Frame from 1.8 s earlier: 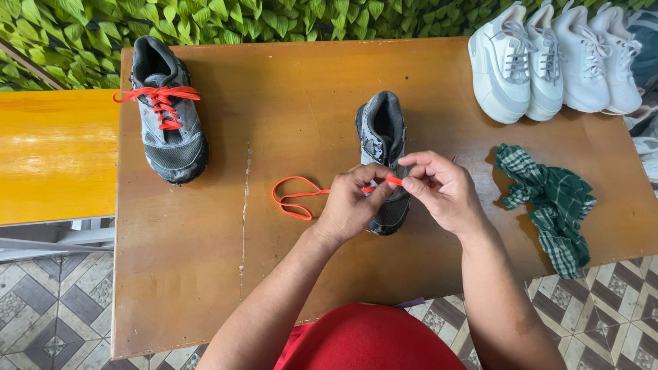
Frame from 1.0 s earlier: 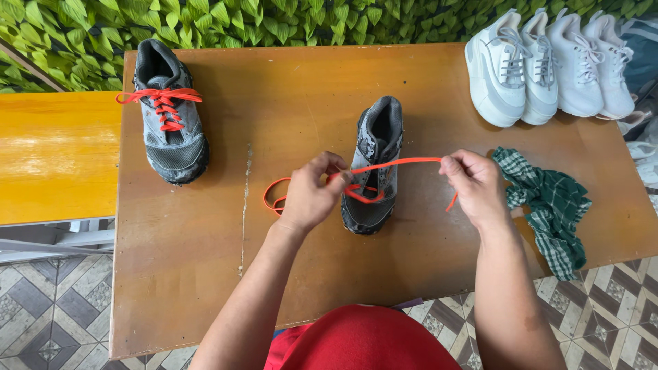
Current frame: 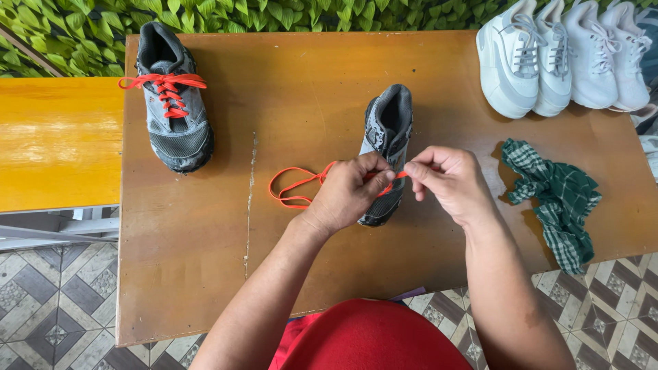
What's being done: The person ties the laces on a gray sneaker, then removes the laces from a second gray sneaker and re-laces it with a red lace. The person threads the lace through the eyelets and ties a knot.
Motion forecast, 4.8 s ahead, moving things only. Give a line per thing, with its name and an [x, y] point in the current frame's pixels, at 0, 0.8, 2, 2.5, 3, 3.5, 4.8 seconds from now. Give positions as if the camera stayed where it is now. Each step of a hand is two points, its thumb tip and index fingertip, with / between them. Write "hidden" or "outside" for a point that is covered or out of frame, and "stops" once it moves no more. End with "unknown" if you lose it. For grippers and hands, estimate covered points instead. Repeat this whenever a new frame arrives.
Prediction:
red shoelace: [331, 173] [367, 189] [372, 200] [380, 190] [365, 176] [345, 172] [347, 201]
left hand: [391, 176]/[386, 176] [389, 189]/[387, 191] [336, 174]/[344, 198] [398, 208]/[398, 224] [406, 188]/[401, 183] [400, 179]/[402, 166] [358, 170]/[356, 169]
right hand: [409, 169]/[406, 172] [482, 140]/[492, 122] [404, 187]/[387, 180] [428, 175]/[416, 179] [408, 183]/[404, 171] [400, 183]/[394, 182] [373, 169]/[377, 168]

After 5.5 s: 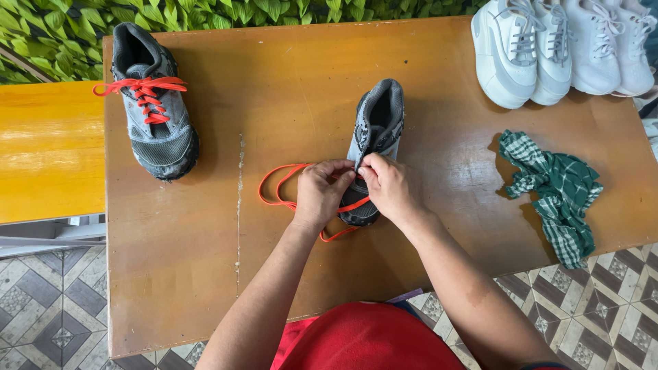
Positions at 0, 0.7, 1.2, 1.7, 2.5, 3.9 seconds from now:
red shoelace: [338, 207] [341, 174] [341, 172] [344, 173] [341, 185] [338, 172]
left hand: [351, 174]/[351, 165] [307, 148]/[309, 148] [266, 144]/[267, 146] [271, 148]/[273, 149] [334, 163]/[330, 159] [331, 159]/[329, 159]
right hand: [360, 168]/[365, 166] [367, 179]/[364, 164] [371, 197]/[365, 188] [383, 198]/[363, 184] [362, 185]/[359, 175] [386, 180]/[370, 173]

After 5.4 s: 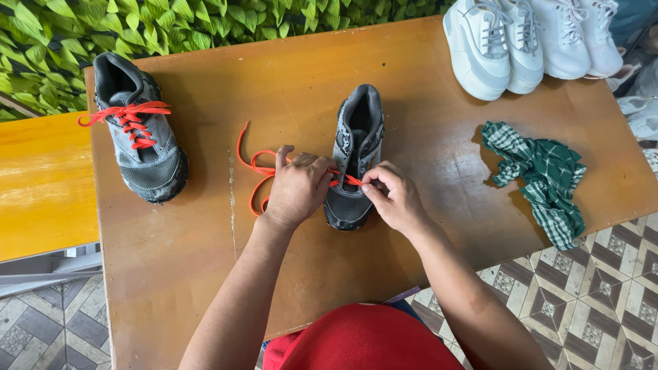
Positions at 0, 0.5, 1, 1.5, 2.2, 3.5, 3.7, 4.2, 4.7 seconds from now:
red shoelace: [333, 180] [336, 178] [335, 181] [342, 182] [346, 185] [332, 181] [331, 181] [328, 179] [301, 173]
left hand: [329, 173]/[329, 170] [332, 176]/[333, 172] [334, 173]/[332, 176] [340, 175]/[336, 175] [340, 177]/[335, 175] [323, 175]/[320, 172] [321, 172]/[317, 171] [317, 172]/[316, 169] [326, 194]/[321, 192]
right hand: [362, 185]/[366, 183] [350, 184]/[352, 179] [351, 186]/[354, 182] [358, 188]/[364, 187] [364, 191]/[365, 190] [370, 180]/[359, 174] [372, 174]/[365, 175] [370, 177]/[364, 179] [349, 187]/[344, 180]

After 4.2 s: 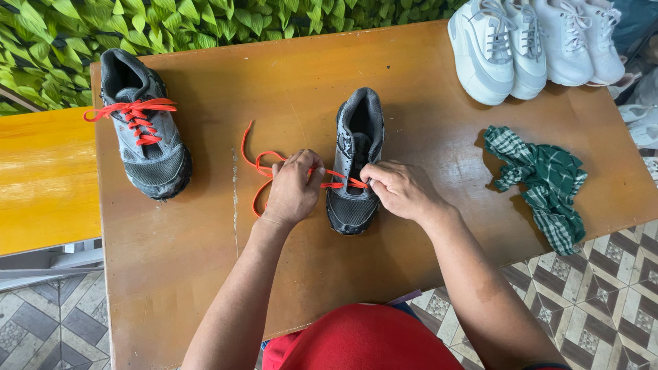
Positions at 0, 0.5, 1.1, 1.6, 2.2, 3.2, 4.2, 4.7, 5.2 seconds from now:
red shoelace: [331, 178] [305, 170] [302, 174] [318, 190] [345, 191] [379, 206] [330, 175] stops
left hand: [320, 170]/[319, 168] [329, 192]/[324, 190] [321, 230]/[321, 232] [341, 206]/[347, 198] [321, 205]/[324, 203] [377, 218]/[376, 221] [386, 189]/[384, 189] [378, 191]/[376, 184] [352, 187]/[351, 185]
right hand: [373, 177]/[367, 178] [352, 185]/[348, 179] [340, 202]/[324, 190] [349, 199]/[340, 186] [488, 157]/[459, 147] [468, 162]/[435, 150] [398, 184]/[380, 175] [385, 184]/[387, 187] [376, 182]/[359, 169]

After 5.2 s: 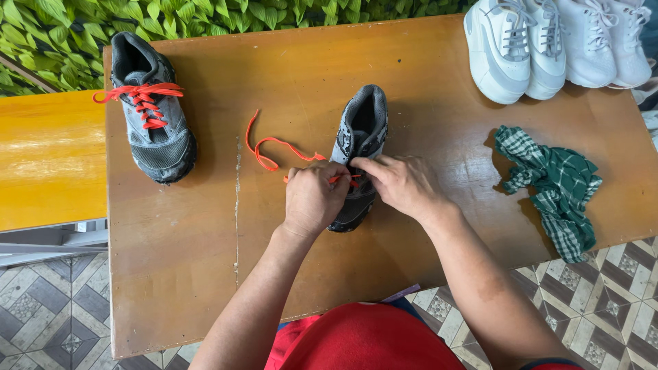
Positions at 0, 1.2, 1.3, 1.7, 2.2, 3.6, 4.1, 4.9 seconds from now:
gray sneaker: [356, 156] [356, 157] [357, 158] [358, 157] [362, 156] [364, 156] [364, 155] [372, 153]
red shoelace: [324, 164] [322, 158] [355, 182] [367, 180] [370, 178] [374, 177] [374, 178] [380, 173]
left hand: [347, 178]/[345, 175] [354, 178]/[355, 179] [355, 179]/[356, 179] [355, 179]/[353, 179] [359, 177]/[353, 179] [363, 179]/[362, 183] [364, 182]/[365, 185] [368, 188]/[364, 185]
right hand: [371, 174]/[354, 160] [374, 177]/[379, 166] [372, 185]/[375, 179] [386, 176]/[385, 177] [379, 178]/[384, 171] [426, 158]/[431, 158] [382, 175]/[386, 166] [449, 141]/[455, 142]

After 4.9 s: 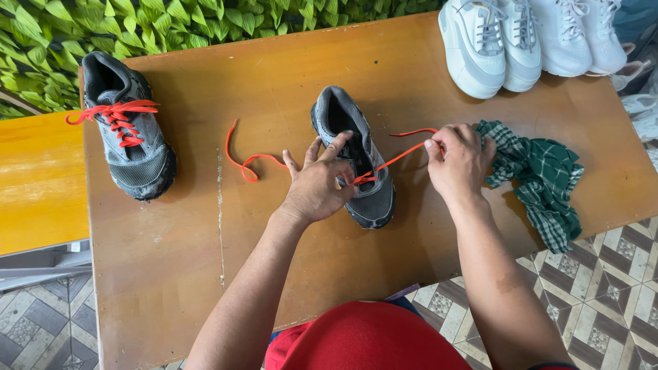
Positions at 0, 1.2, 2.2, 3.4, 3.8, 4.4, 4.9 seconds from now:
left hand: [350, 195]/[346, 192] [358, 181]/[357, 164] [357, 196]/[356, 185] [374, 201]/[368, 156] [374, 209]/[371, 150] [373, 210]/[368, 155] [351, 188]/[342, 186]
right hand: [429, 142]/[435, 143] [383, 172]/[387, 168] [384, 163]/[385, 160] [385, 167]/[389, 162] [380, 173]/[387, 169] [402, 150]/[408, 149] [377, 174]/[383, 170]

